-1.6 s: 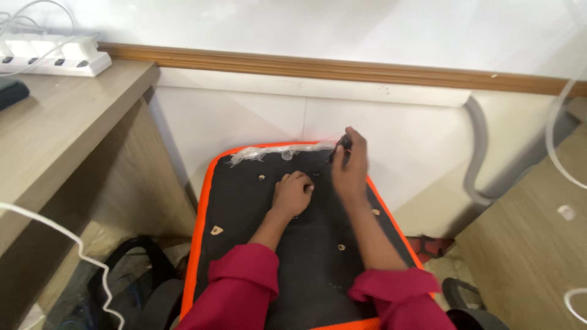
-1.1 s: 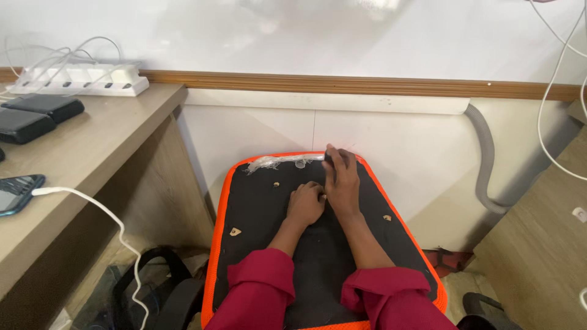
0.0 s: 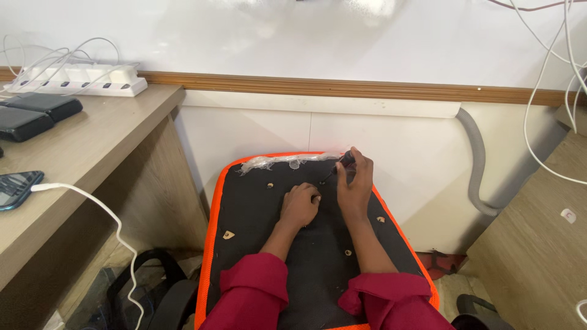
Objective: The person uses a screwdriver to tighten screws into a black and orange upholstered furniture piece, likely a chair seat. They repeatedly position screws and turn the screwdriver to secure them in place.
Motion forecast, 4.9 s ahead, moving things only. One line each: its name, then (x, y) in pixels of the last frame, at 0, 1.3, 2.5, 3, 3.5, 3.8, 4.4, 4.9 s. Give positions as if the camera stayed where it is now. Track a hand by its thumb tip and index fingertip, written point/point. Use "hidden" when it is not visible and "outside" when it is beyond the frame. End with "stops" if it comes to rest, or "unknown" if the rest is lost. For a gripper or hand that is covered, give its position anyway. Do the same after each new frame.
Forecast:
right hand: (341, 164)/(354, 146) (346, 162)/(357, 146) (341, 164)/(354, 145) (343, 164)/(357, 144) (343, 165)/(352, 147) (344, 164)/(355, 146) (330, 166)/(337, 148) (333, 166)/(344, 146)

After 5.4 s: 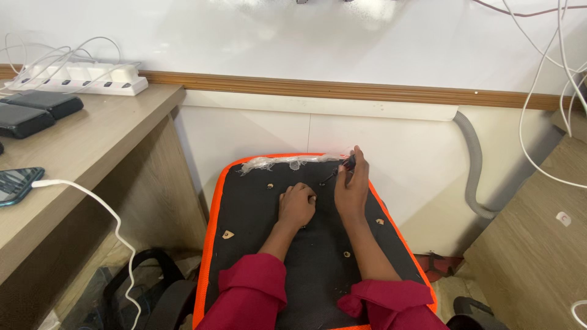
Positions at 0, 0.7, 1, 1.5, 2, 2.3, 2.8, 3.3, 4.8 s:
black and red screwdriver: (345, 165) (346, 165) (345, 164) (344, 163) (345, 165) (347, 167) (344, 167) (344, 169) (328, 152)
left hand: (313, 198)/(315, 197) (313, 198)/(315, 197) (313, 198)/(315, 197) (313, 198)/(315, 197) (313, 198)/(315, 197) (313, 198)/(315, 197) (313, 198)/(314, 197) (314, 187)/(315, 176) (324, 191)/(319, 183)
right hand: (343, 166)/(358, 145) (339, 166)/(358, 146) (339, 165)/(357, 147) (342, 166)/(355, 144) (340, 169)/(355, 147) (340, 168)/(357, 146) (336, 171)/(355, 148) (342, 168)/(356, 151) (326, 142)/(329, 123)

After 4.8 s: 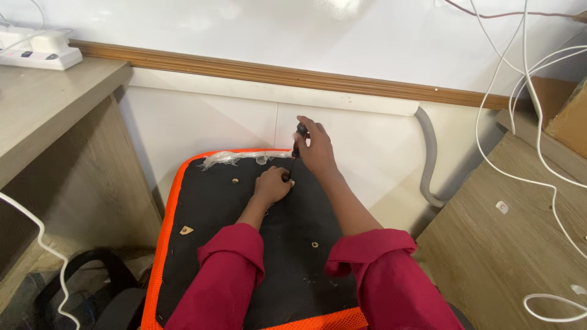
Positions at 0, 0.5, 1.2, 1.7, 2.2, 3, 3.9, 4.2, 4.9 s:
black and red screwdriver: (298, 143) (294, 146) (302, 149) (309, 148) (298, 147) (306, 143) (286, 144) (304, 151) (314, 159)
left hand: (293, 183)/(287, 175) (293, 176)/(288, 168) (293, 175)/(291, 172) (292, 178)/(289, 173) (290, 179)/(288, 172) (288, 179)/(288, 172) (296, 153)/(287, 149) (309, 158)/(301, 158) (306, 171)/(306, 147)
right hand: (296, 133)/(299, 114) (296, 140)/(290, 125) (301, 138)/(303, 126) (311, 141)/(317, 124) (293, 140)/(297, 128) (310, 138)/(311, 118) (298, 190)/(299, 178) (300, 188)/(302, 174) (316, 165)/(328, 151)

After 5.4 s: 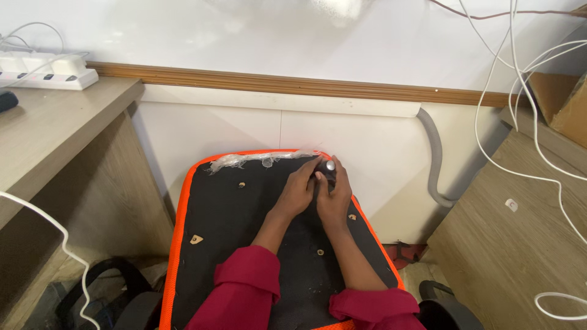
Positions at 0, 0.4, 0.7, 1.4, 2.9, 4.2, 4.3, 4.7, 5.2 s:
black and red screwdriver: (323, 170) (323, 172) (331, 171) (325, 174) (320, 175) (316, 175) (315, 175) (314, 175) (309, 171)
left hand: (315, 176)/(319, 158) (313, 181)/(318, 165) (300, 193)/(296, 182) (293, 194)/(292, 169) (312, 184)/(316, 168) (299, 191)/(298, 174) (299, 192)/(297, 175) (298, 193)/(297, 176) (305, 179)/(313, 163)
right hand: (318, 172)/(333, 156) (318, 175)/(330, 158) (328, 172)/(341, 158) (319, 177)/(327, 161) (315, 178)/(327, 160) (312, 178)/(318, 163) (310, 178)/(317, 163) (308, 178)/(314, 164) (310, 179)/(310, 159)

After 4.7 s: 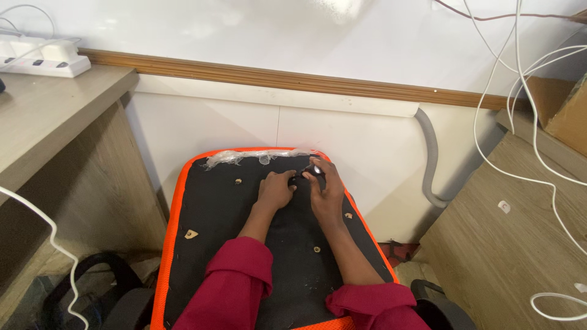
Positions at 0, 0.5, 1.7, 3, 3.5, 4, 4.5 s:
left hand: (294, 188)/(293, 172) (301, 175)/(310, 158) (289, 184)/(290, 168) (304, 173)/(304, 159) (301, 176)/(306, 161) stops
right hand: (305, 174)/(312, 160) (307, 175)/(308, 155) (312, 170)/(320, 155) (307, 169)/(318, 150) (305, 174)/(313, 157) (304, 172)/(315, 154) (301, 175)/(311, 158)

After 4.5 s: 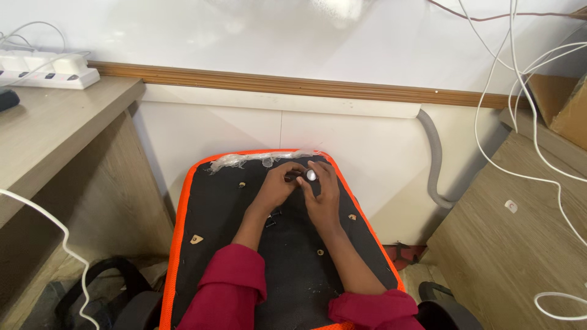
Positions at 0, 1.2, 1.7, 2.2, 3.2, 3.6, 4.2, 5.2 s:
left hand: (301, 180)/(304, 169) (299, 181)/(301, 169) (304, 181)/(306, 167) (293, 192)/(289, 172) (306, 179)/(307, 164) stops

